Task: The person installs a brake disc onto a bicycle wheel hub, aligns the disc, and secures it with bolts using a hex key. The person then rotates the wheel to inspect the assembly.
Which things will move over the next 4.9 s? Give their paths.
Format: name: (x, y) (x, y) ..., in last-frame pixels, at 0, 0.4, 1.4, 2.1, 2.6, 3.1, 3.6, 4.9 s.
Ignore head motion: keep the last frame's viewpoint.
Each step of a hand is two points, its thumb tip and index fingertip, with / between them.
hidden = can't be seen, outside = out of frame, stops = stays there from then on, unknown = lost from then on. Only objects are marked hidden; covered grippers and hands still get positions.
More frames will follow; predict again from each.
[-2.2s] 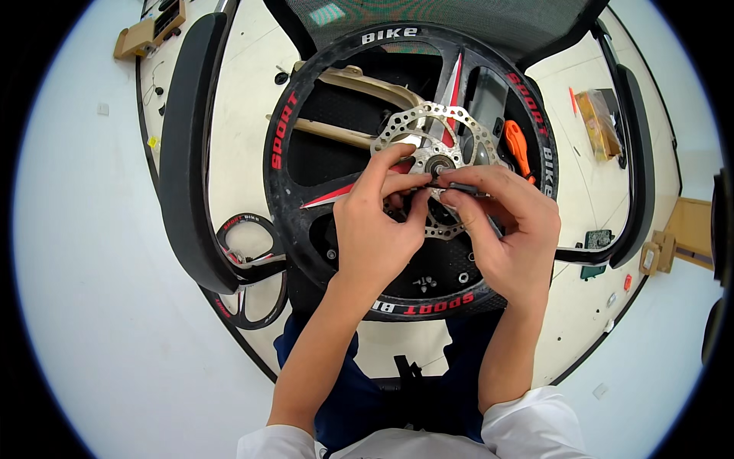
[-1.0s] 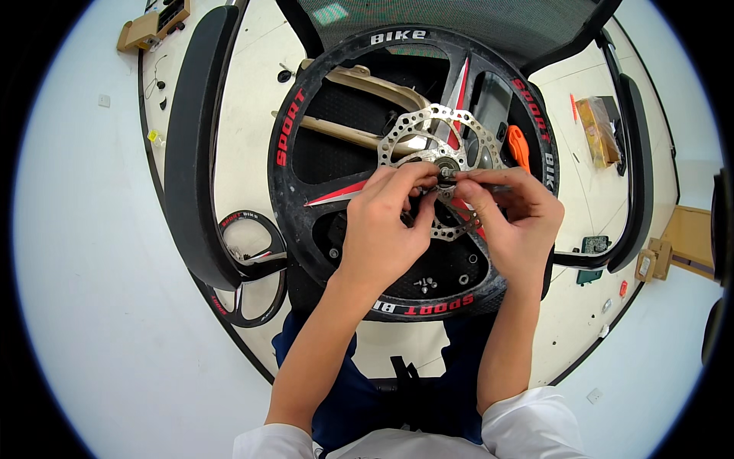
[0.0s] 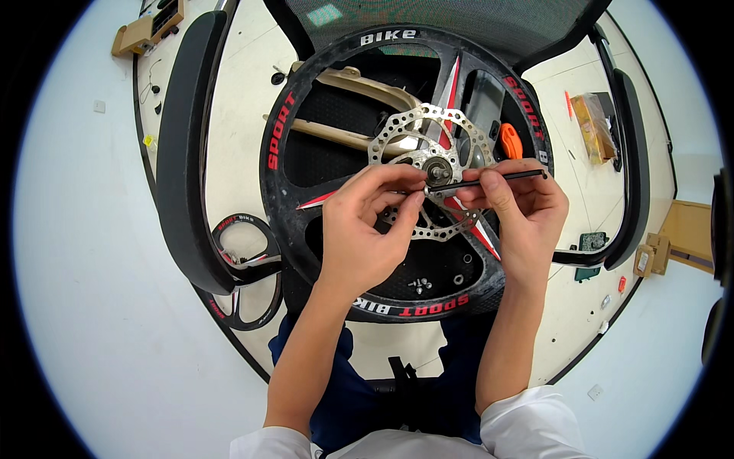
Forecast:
black L-shaped hex key: (487, 181) (491, 187) (481, 191) (459, 165) (464, 172) (467, 175) (503, 173) (471, 180)
left hand: (418, 199)/(420, 173) (420, 198)/(415, 170) (425, 194)/(425, 177) (408, 187)/(419, 164) (413, 191)/(425, 166) (417, 191)/(428, 166) (409, 195)/(418, 170) (422, 193)/(412, 158)
right hand: (485, 174)/(483, 167) (487, 181)/(488, 175) (469, 189)/(475, 180) (437, 176)/(447, 163) (443, 180)/(450, 166) (454, 177)/(458, 167) (494, 168)/(496, 163) (456, 182)/(461, 173)

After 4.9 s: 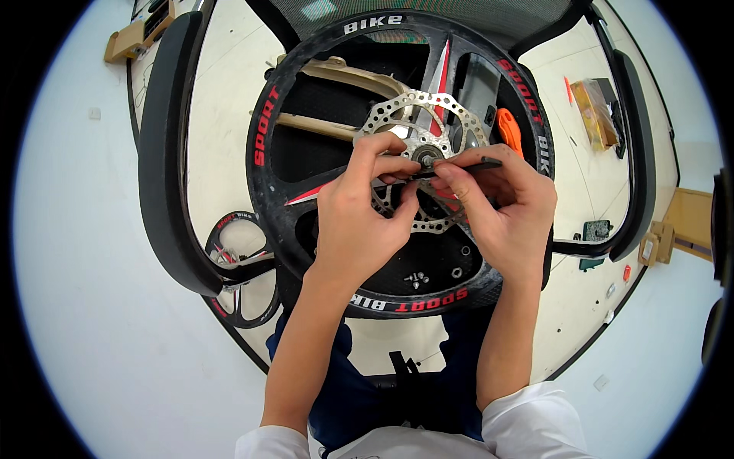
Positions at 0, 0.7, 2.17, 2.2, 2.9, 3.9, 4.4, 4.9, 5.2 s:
black L-shaped hex key: (464, 169) (464, 176) (459, 177) (458, 177) (482, 167) (477, 179) hidden hidden hidden
left hand: (414, 184)/(400, 147) (414, 185)/(404, 151) (413, 184)/(405, 156) (412, 184)/(404, 156) (413, 186)/(406, 156) (411, 184)/(410, 170) (412, 186)/(417, 170) (408, 186)/(412, 168) (410, 182)/(411, 168)
right hand: (448, 171)/(453, 161) (426, 178)/(446, 166) (434, 178)/(443, 165) (432, 179)/(443, 165) (452, 167)/(460, 139) (472, 184)/(474, 172) (435, 182)/(443, 178) (435, 185)/(436, 165) (440, 185)/(431, 163)

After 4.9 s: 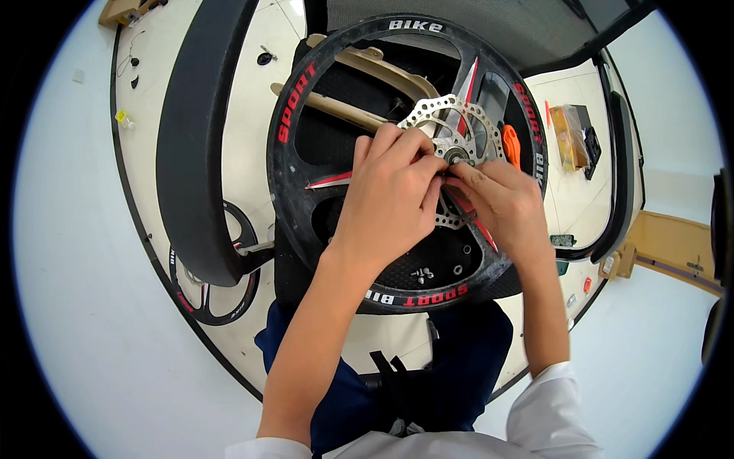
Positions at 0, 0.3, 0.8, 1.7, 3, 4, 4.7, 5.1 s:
left hand: (430, 185)/(437, 167) (432, 181)/(436, 168) (425, 181)/(444, 164) (408, 147)/(401, 145) (407, 146)/(399, 144) (432, 157)/(407, 142) (438, 157)/(411, 144) (421, 161)/(411, 132)

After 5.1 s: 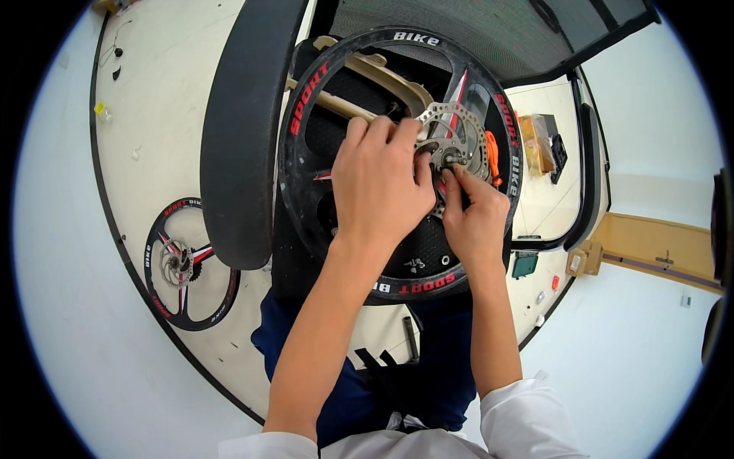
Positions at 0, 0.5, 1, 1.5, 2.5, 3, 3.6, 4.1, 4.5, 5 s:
black L-shaped hex key: hidden hidden hidden (502, 165) (480, 171) (477, 177) (472, 173) (481, 175) (475, 173) (485, 168)
left hand: (419, 158)/(412, 131) (423, 172)/(428, 150) (432, 176)/(433, 161) (432, 178)/(436, 164) (428, 182)/(437, 164) (437, 180)/(439, 170) (437, 180)/(447, 166) stops
right hand: (449, 174)/(452, 167) (446, 177)/(449, 165) (453, 179)/(448, 161) (518, 149)/(503, 135) (476, 169)/(480, 160) (462, 181)/(469, 157) (480, 170)/(493, 148) (483, 188)/(491, 156) (479, 168)/(496, 146) (481, 171)/(491, 147)

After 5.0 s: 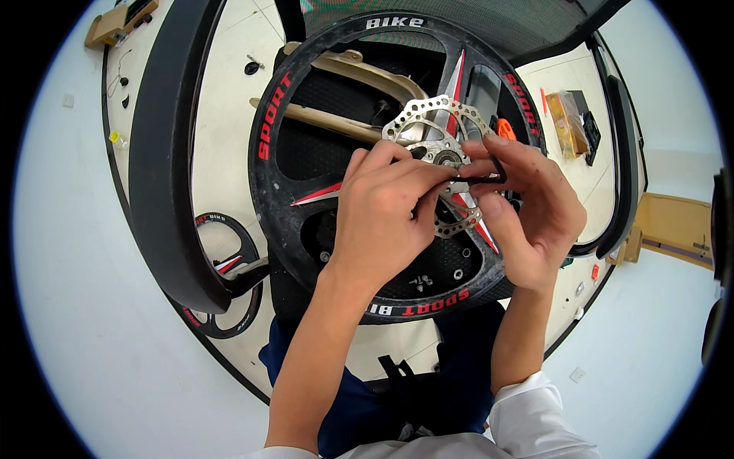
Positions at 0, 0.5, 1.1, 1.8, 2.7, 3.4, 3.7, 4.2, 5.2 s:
black L-shaped hex key: (479, 179) (541, 169) (533, 177) (527, 183) (520, 180) (508, 173) (509, 172) hidden hidden
small silver bolt: hidden hidden (419, 280) (413, 281) (458, 211) (452, 193) (448, 188) (454, 187) (455, 186)
left hand: (431, 189)/(448, 174) (394, 161)/(403, 125) (375, 151)/(371, 134) (404, 285)/(397, 272) (438, 217)/(446, 199) (430, 197)/(443, 187) (424, 194)/(434, 185) (431, 195)/(444, 183) (428, 197)/(440, 170)
right hand: (475, 182)/(485, 150) (547, 162)/(551, 131) (492, 164)/(490, 163) (540, 159)/(530, 138) (554, 158)/(544, 142) (537, 158)/(534, 140) (537, 158)/(534, 140) (504, 176)/(499, 175) (492, 166)/(487, 177)

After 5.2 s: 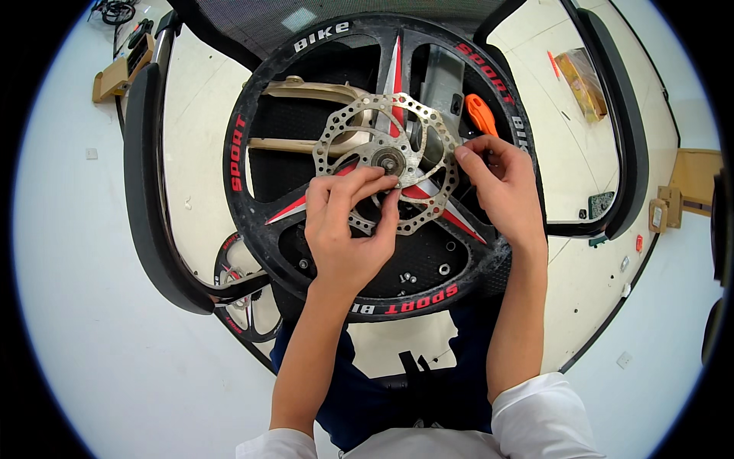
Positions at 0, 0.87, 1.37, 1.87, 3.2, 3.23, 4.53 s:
black L-shaped hex key: hidden hidden (460, 171) (420, 162) (435, 177) (438, 179) (503, 163)
right hand: (458, 151)/(460, 162) (489, 142)/(477, 136) (488, 127)/(465, 114) (448, 123)/(430, 107) (409, 183)/(416, 163) (408, 184)/(414, 164) (473, 156)/(474, 141)

